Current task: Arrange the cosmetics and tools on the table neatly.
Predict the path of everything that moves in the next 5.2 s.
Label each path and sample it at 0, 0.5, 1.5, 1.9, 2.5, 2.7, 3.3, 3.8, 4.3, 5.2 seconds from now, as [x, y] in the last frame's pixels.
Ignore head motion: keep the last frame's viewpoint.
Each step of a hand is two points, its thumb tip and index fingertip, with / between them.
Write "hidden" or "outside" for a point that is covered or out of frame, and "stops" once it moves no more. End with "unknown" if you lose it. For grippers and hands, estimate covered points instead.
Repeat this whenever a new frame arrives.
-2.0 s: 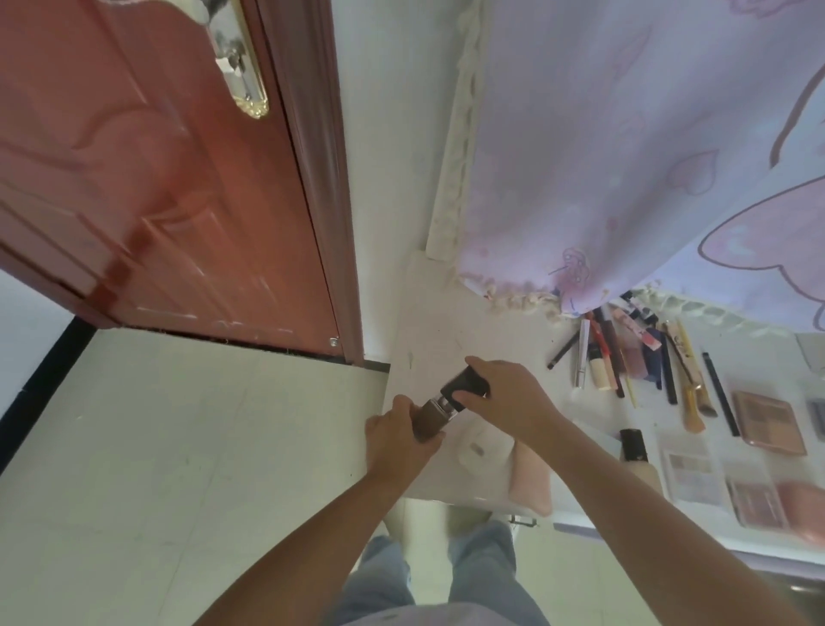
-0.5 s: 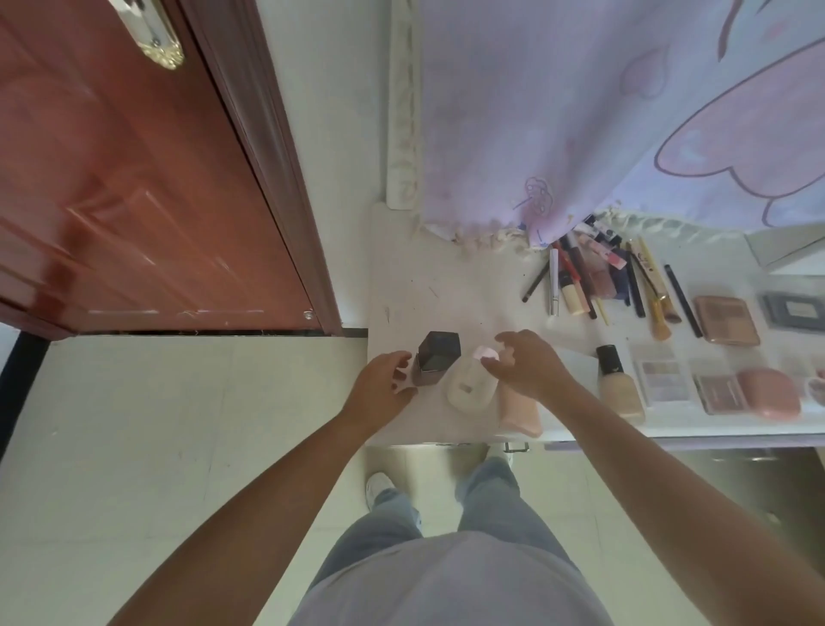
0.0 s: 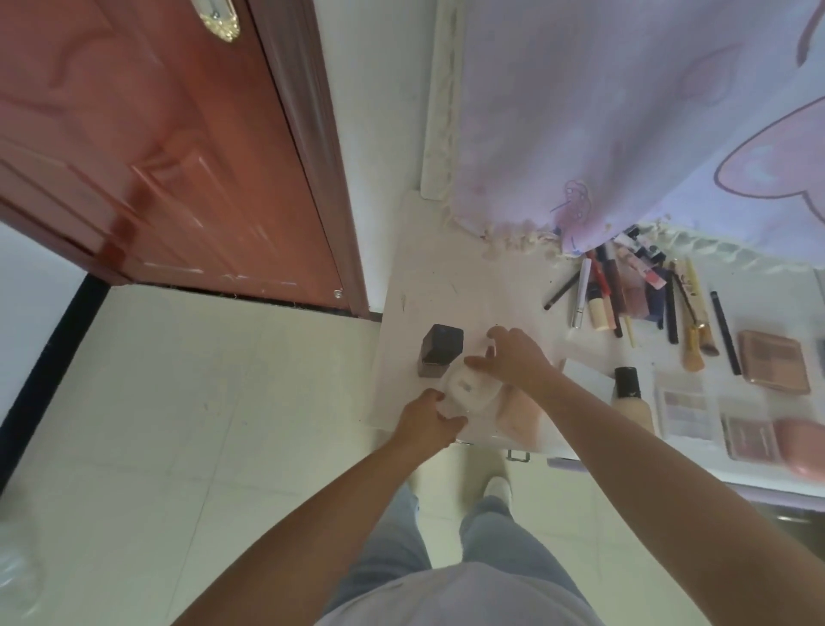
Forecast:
white oval bottle: [469, 385] [522, 388] [817, 289] [815, 277] [600, 403] [553, 430] [482, 393] [492, 390] stops
peach pink flat bottle: [518, 414] [518, 414] [518, 414] [518, 414] [518, 414] [518, 414] [518, 414] [526, 404] [571, 398] outside
left hand: [461, 415]/[444, 397] [509, 402]/[485, 365] [688, 247]/[696, 284] [679, 229]/[694, 278] [518, 362]/[564, 403] [489, 404]/[527, 426] [473, 403]/[462, 403] [539, 436]/[500, 430] [553, 416]/[512, 383] [666, 330]/[671, 353]
right hand: [463, 359]/[487, 341] [526, 345]/[553, 374] [804, 209]/[777, 195] [802, 166]/[806, 194] [595, 354]/[591, 350] [561, 381]/[565, 392] [489, 365]/[475, 365] [525, 363]/[518, 349] [559, 361]/[577, 369] [724, 292]/[735, 270]

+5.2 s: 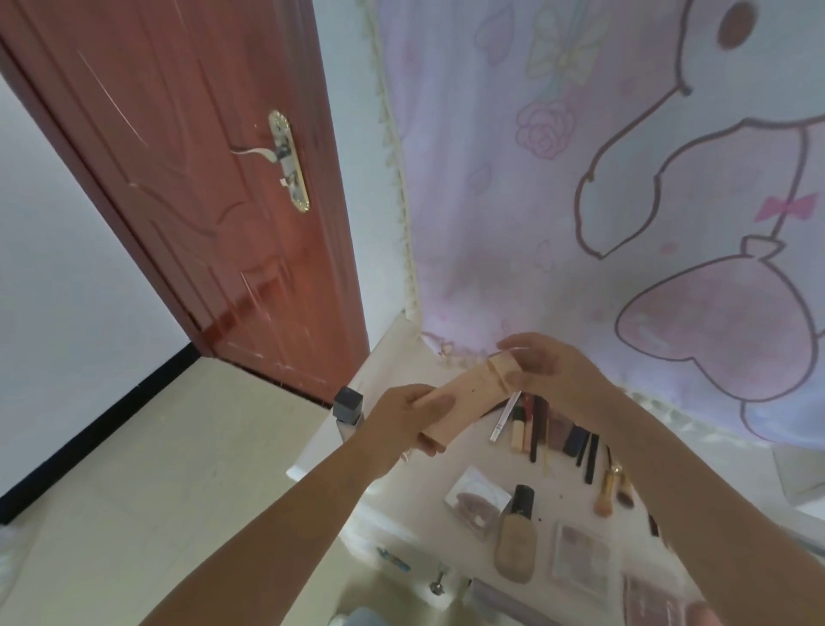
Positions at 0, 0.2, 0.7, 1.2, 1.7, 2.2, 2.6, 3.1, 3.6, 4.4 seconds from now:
peach pink flat bottle: [469, 396] [456, 414] [416, 497] [411, 485] [411, 484] [414, 472] stops
square mirrored powder compact: [478, 499] [478, 499] [478, 499] [478, 499] [465, 491] [474, 419] [474, 373] [477, 379] [452, 327] [460, 230]
left hand: [456, 398]/[453, 414] [442, 415]/[441, 430] [407, 518]/[400, 506] [402, 504]/[387, 501] [399, 513]/[393, 497] [434, 425]/[429, 402] [462, 392]/[460, 361] [462, 403]/[465, 379] [420, 332]/[430, 320] [444, 215]/[434, 226]
right hand: [500, 380]/[491, 359] [488, 395]/[476, 374] [440, 460]/[427, 451] [432, 444]/[426, 443] [452, 534]/[465, 474] [454, 447]/[462, 430] [466, 393]/[478, 372] [464, 404]/[472, 381] [459, 348]/[461, 322] [462, 229]/[474, 254]

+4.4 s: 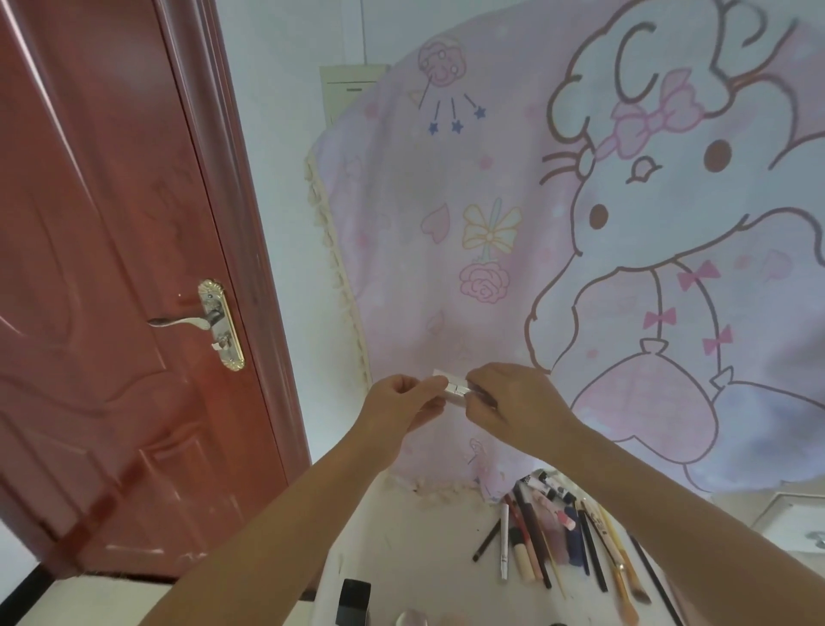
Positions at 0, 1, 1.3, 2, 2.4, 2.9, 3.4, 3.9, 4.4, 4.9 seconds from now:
square mirrored powder compact: [456, 388] [466, 516] [460, 517] [463, 499] [491, 553] [503, 603] outside outside outside outside
left hand: [438, 377]/[432, 389] [392, 523]/[390, 516] [388, 526]/[383, 516] [441, 515]/[434, 497] [475, 563]/[480, 560] outside/[479, 572] outside outside outside outside
right hand: [472, 395]/[485, 414] [514, 541]/[514, 550] [475, 553]/[462, 516] [471, 519]/[468, 492] [497, 555]/[490, 549] [505, 576]/[508, 601] [505, 607]/[520, 625] [502, 625]/[525, 625] [500, 605]/outside outside

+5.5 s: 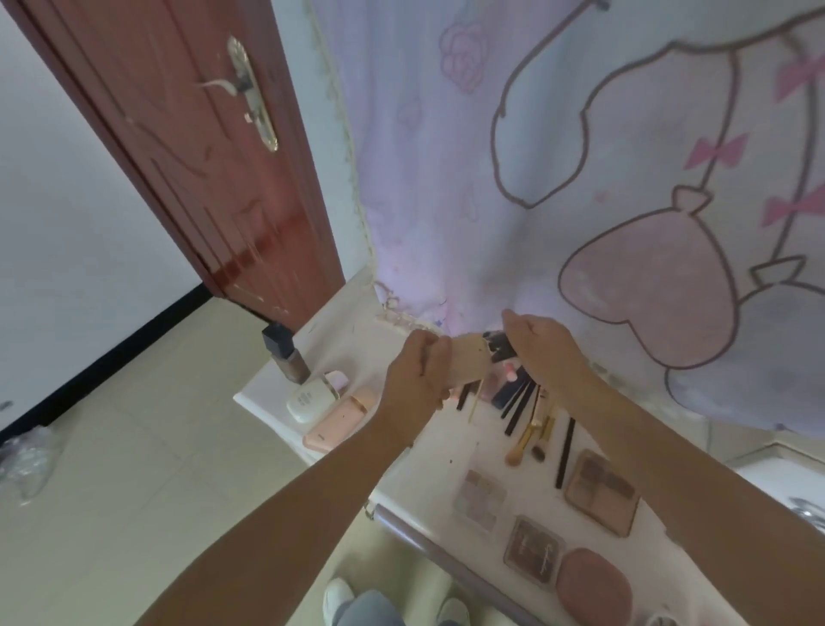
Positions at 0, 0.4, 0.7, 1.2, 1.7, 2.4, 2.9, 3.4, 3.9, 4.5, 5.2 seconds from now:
beige foundation bottle with round black cap: [469, 356] [477, 299] [480, 261] [471, 201] [452, 151] [453, 172] [442, 291] [428, 471] [418, 461] [422, 466] [434, 469]
left hand: [445, 334]/[451, 353] [445, 272]/[455, 304] [472, 287]/[467, 274] [459, 228]/[450, 216] [437, 177]/[428, 158] [437, 193]/[428, 168] [428, 308]/[420, 283] [439, 492]/[436, 478] [430, 478]/[412, 459] [439, 487]/[423, 453] [466, 496]/[473, 487]
right hand: [505, 306]/[496, 346] [523, 260]/[513, 276] [528, 217]/[520, 240] [506, 126]/[521, 190] [496, 130]/[493, 146] [489, 148]/[484, 166] [470, 279]/[467, 271] [493, 441]/[487, 435] [481, 508]/[480, 465] [478, 529]/[478, 476] [497, 536]/[468, 470]

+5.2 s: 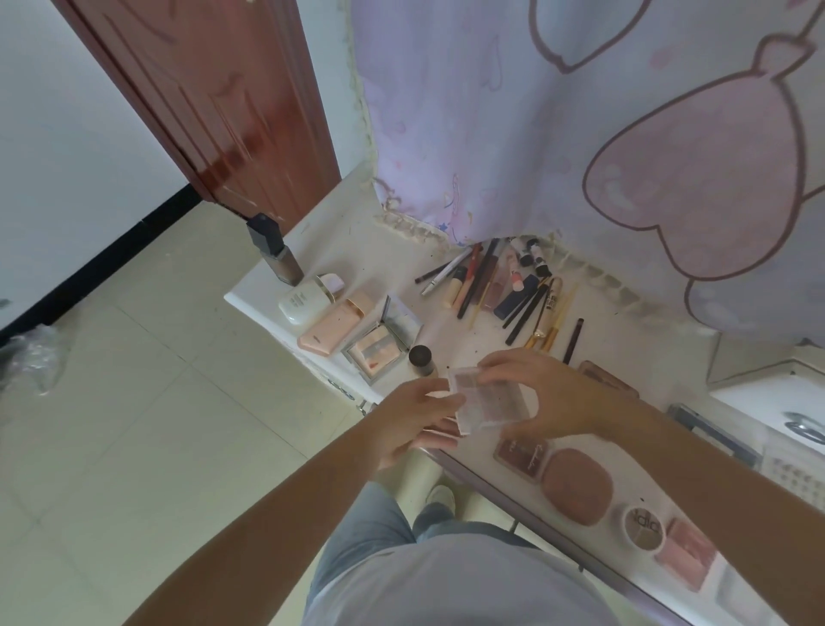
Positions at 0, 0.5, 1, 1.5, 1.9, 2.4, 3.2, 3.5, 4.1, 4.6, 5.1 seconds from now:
white nine-pan palette with clear lid: [489, 399] [499, 348] [515, 325] [502, 314] [489, 376] [449, 424] [462, 425] stops
small red-brown eyeshadow palette with clear lid: [521, 454] [521, 454] [521, 454] [521, 454] [521, 454] [521, 454] [513, 436] [515, 412] [532, 333] [538, 351] [540, 362]
left hand: [462, 399]/[469, 391] [481, 382]/[472, 345] [485, 328]/[486, 326] [488, 350]/[488, 298] [479, 417]/[476, 354] [427, 435]/[426, 410] [446, 419]/[442, 413] [490, 399]/[491, 394] [506, 357]/[514, 318] [507, 365]/[519, 339] [510, 376]/[521, 344]
right hand: [490, 437]/[466, 375] [514, 373]/[509, 323] [518, 286]/[508, 258] [494, 334]/[481, 296] [501, 341]/[483, 338] [493, 364]/[490, 393] [504, 459]/[500, 409] [520, 443]/[507, 417] [538, 364]/[524, 330] [542, 376]/[515, 337] [540, 345]/[526, 351]

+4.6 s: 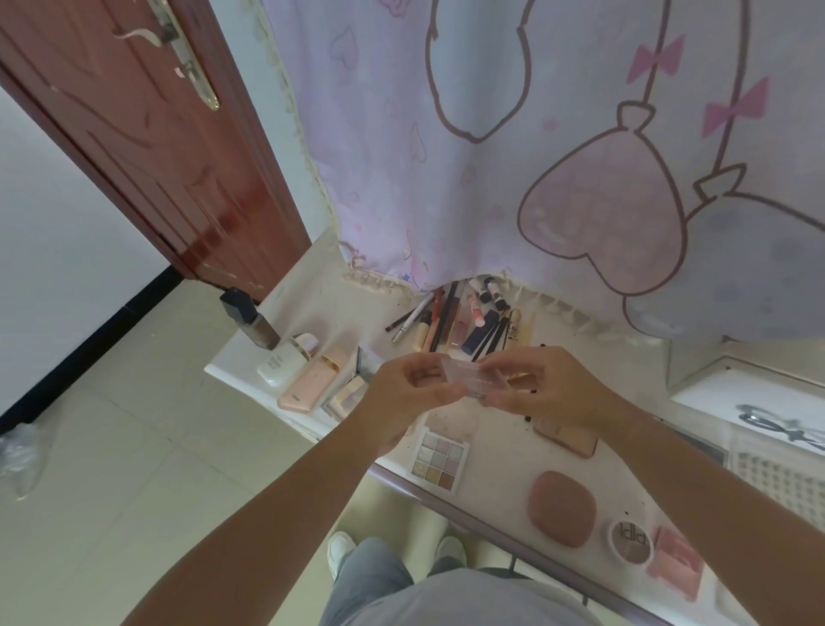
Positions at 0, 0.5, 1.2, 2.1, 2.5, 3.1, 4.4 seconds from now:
small red-brown eyeshadow palette with clear lid: [474, 378] [484, 389] [488, 421] [535, 496] [502, 501] [498, 495] [498, 495]
rounded pink cushion compact: [562, 509] [562, 509] [562, 509] [562, 509] [562, 509] [557, 509] [675, 358]
left hand: [461, 396]/[467, 370] [467, 406]/[471, 375] [495, 441]/[497, 420] [503, 520]/[497, 489] [482, 517]/[470, 512] [478, 533]/[480, 525] [622, 391]/[632, 337]
right hand: [484, 401]/[463, 369] [490, 374]/[478, 381] [497, 426]/[482, 419] [558, 430]/[553, 467] [524, 436]/[524, 461] [558, 544]/[543, 476] [697, 379]/[629, 328]

